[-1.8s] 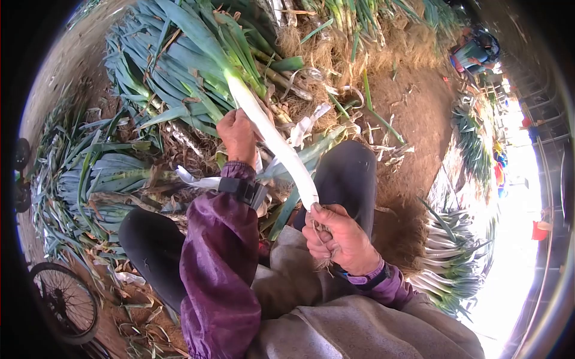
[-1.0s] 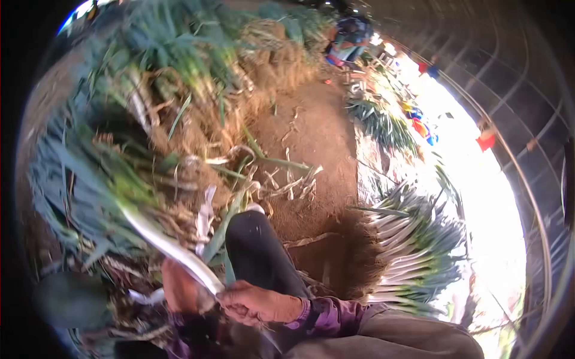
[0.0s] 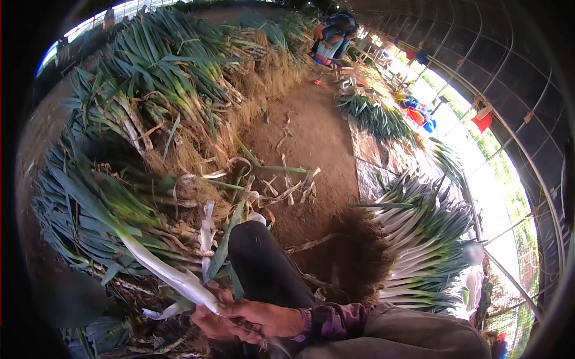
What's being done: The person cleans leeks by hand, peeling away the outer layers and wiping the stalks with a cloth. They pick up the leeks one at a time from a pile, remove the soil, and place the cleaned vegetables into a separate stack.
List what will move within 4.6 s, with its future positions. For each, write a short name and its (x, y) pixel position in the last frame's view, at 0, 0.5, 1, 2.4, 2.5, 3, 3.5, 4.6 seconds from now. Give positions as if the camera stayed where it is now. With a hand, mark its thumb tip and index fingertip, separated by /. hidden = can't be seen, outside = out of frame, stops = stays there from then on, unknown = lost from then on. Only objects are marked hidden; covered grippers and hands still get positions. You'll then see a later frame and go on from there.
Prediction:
leek with long white stalk: (151, 260) (148, 263) (141, 270) (145, 301) (138, 293) (135, 285) (181, 303) (153, 299)
white strip of leek skin: hidden hidden hidden (184, 324) (169, 303) (175, 221) (239, 119) hidden
left hand: (205, 305)/(213, 286) (217, 300)/(225, 290) (194, 314)/(204, 309) (201, 356)/(210, 356) (199, 358)/(206, 357) outside outside (150, 328)/(124, 310)
right hand: (223, 306)/(235, 324) (217, 306)/(227, 324) (211, 322)/(224, 334) (184, 324)/(189, 328) (188, 307)/(191, 308) (218, 208)/(227, 209) (239, 101)/(236, 103) (136, 239)/(140, 212)

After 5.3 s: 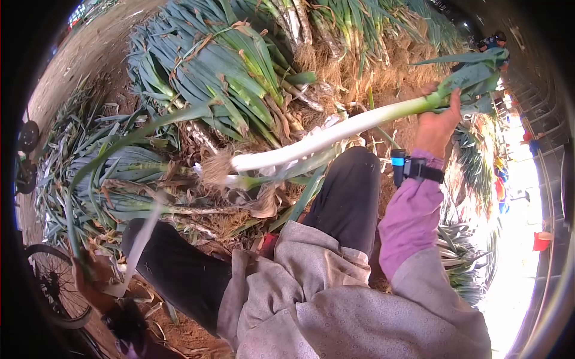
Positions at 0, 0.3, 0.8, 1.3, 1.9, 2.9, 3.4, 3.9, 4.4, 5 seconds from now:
leek with long white stalk: (368, 120) (384, 125) (395, 172) (388, 191) (442, 201) (437, 210) (420, 216) (397, 220) (401, 223) (409, 223)
long green leek leaf with pale sheath: (79, 193) (114, 265) hidden hidden hidden hidden hidden hidden hidden hidden
left hand: (76, 262)/(84, 248) (92, 265)/(83, 260) (257, 220)/(231, 179) (245, 226)/(243, 197) (273, 229)/(284, 204) (292, 249)/(291, 233) (289, 252)/(296, 236) (280, 248)/(286, 237) (285, 255)/(284, 240) (289, 250)/(292, 236)
right hand: (459, 92)/(446, 84) (487, 117)/(475, 104) (508, 166)/(499, 150) (501, 172)/(496, 158) (495, 198)/(486, 185) (483, 199)/(474, 187) (480, 198)/(467, 189) (479, 196)/(474, 187) (485, 202)/(477, 190) (490, 209)/(478, 196)

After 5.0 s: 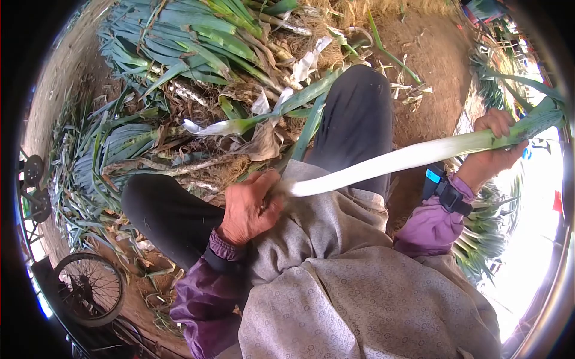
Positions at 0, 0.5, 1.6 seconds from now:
leek with long white stalk: (427, 153) (426, 144) (438, 164)
left hand: (276, 195)/(277, 177) (275, 192)/(271, 188) (275, 198)/(276, 182)
right hand: (527, 146)/(512, 125) (521, 133)/(502, 116) (537, 186)/(534, 143)

